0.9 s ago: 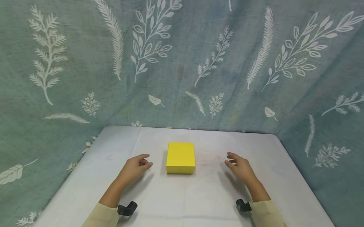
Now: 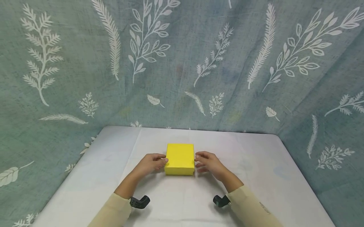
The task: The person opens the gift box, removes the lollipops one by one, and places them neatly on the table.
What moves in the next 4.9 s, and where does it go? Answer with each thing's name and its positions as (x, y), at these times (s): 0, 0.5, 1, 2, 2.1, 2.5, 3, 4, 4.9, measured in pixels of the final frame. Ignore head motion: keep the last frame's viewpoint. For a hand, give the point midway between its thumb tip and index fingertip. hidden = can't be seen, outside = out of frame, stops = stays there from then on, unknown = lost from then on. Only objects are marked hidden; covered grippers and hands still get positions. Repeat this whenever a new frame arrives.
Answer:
yellow box lid: (180, 157) (180, 157) (180, 156) (180, 153) (180, 153) (180, 150) (180, 146) (177, 144) (171, 147)
left hand: (161, 157) (162, 157) (162, 155) (161, 153) (161, 153) (160, 151) (159, 148) (158, 144) (151, 146)
right hand: (189, 155) (185, 158) (185, 158) (186, 156) (187, 156) (187, 153) (186, 151) (185, 145) (176, 149)

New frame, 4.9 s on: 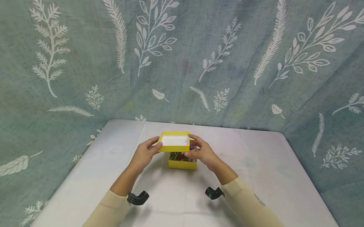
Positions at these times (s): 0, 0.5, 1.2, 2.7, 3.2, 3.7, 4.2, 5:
yellow box lid: (175, 141) (163, 145) (149, 155) (140, 166) stops
yellow gift box base: (183, 159) (183, 159) (183, 159) (183, 159) (183, 159) (183, 159) (185, 158) (196, 154)
left hand: (155, 140) (144, 146) (129, 157) (120, 167) (130, 153) (158, 154) (168, 152) (180, 152)
right hand: (180, 143) (169, 148) (154, 159) (144, 171) (148, 172) (163, 162) (177, 148) (181, 144)

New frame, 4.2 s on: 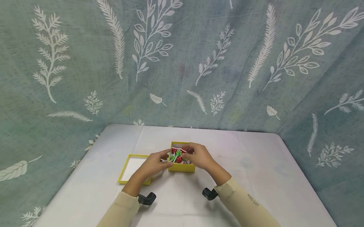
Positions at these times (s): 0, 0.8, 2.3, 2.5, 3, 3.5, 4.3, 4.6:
yellow gift box base: (182, 158) (194, 157) stops
red lollipop: (174, 151) hidden (185, 151) (187, 150) (187, 147) (188, 146) (197, 141) (202, 141)
left hand: (166, 155) (178, 155) stops
right hand: (175, 151) (179, 147) (178, 150) (179, 150) (179, 147) (180, 146) (189, 142) (193, 141)

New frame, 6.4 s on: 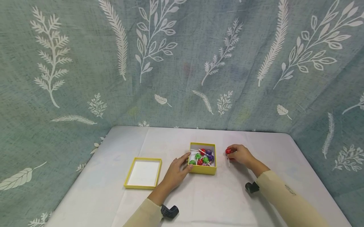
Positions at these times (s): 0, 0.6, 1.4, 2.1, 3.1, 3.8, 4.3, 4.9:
right hand: (220, 152) (219, 152) (219, 152) (221, 148) (197, 145) (192, 149) (192, 155) (189, 156)

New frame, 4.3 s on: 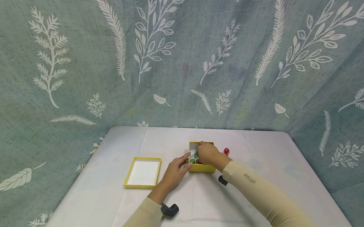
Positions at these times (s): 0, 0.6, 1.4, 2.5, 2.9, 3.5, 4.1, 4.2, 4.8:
red lollipop: hidden hidden (195, 151) (203, 143) (214, 145) (226, 149) (234, 150) stops
right hand: (192, 154) (189, 155) (187, 152) (193, 145) (204, 145) (217, 149) (225, 150) stops

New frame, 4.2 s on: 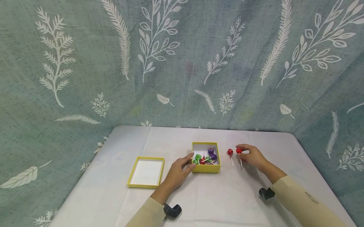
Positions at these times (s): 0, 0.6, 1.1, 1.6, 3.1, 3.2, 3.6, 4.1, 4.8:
right hand: (229, 150) (230, 150) (228, 151) (228, 151) (224, 149) (221, 149) (209, 146) (195, 148) (189, 151)

